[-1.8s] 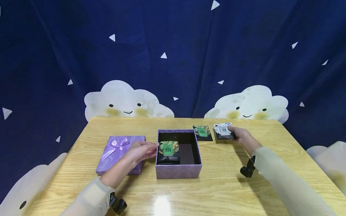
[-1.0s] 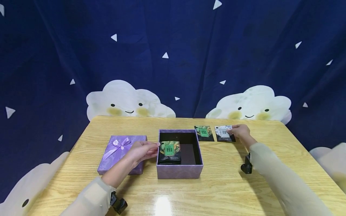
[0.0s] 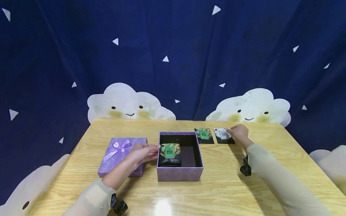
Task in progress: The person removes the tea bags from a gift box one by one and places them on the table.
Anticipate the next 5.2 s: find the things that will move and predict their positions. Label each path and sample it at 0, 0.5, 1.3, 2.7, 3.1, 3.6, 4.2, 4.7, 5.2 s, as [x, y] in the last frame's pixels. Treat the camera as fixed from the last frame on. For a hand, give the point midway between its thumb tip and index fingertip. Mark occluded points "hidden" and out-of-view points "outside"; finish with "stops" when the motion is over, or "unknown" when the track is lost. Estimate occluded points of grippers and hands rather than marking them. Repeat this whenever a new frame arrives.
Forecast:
right hand: [229, 130] [221, 125] [197, 125] [177, 144] [176, 145] [176, 142] [167, 148] [171, 150] [178, 146]

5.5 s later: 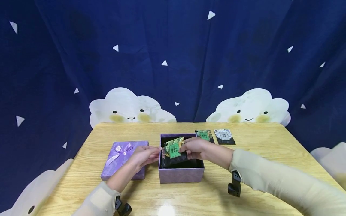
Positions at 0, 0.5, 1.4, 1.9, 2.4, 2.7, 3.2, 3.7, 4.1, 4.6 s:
green and black tea bag: [175, 151] [185, 145] [201, 134] [210, 134] [213, 142] [212, 148] [212, 154] stops
right hand: [181, 149] [189, 145] [208, 136] [217, 137] [220, 144] [220, 148] [220, 155] stops

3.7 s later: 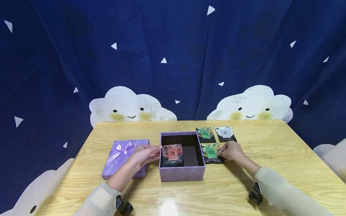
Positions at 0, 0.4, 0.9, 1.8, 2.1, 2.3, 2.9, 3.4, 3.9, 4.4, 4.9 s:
right hand: [220, 154] [219, 154] [220, 154] [212, 137] [207, 133] [202, 132] [188, 131] [179, 138] [178, 145] stops

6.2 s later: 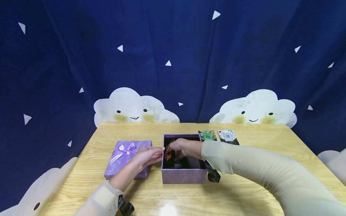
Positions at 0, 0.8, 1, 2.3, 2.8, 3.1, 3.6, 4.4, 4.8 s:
red and black tea bag: [169, 155] [179, 146] [183, 144] [217, 136] [230, 140] [234, 143] [236, 147] [237, 153] [236, 155]
right hand: [169, 151] [181, 143] [185, 141] [218, 135] [231, 138] [235, 141] [237, 147] [239, 151] [239, 153]

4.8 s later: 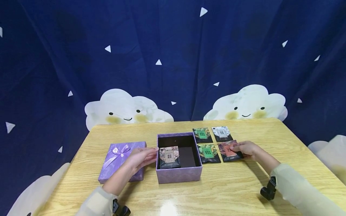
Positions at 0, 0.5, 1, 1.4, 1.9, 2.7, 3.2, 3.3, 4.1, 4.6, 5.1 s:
right hand: [233, 149] [237, 151] [237, 152] [238, 152] [235, 141] [212, 129] [200, 129] [197, 129] [180, 137] [177, 146] [176, 151]

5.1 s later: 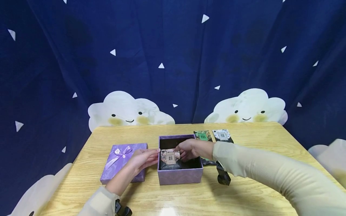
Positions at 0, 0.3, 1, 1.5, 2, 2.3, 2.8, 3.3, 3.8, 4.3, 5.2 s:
beige and black tea bag: [170, 158] [170, 158] [167, 155] [167, 152] [171, 152] [176, 151] [184, 146] [195, 141] [210, 139] [220, 146] [218, 171]
right hand: [177, 153] [177, 150] [167, 150] [170, 150] [176, 148] [182, 146] [190, 140] [202, 137] [217, 137] [226, 145] [224, 168]

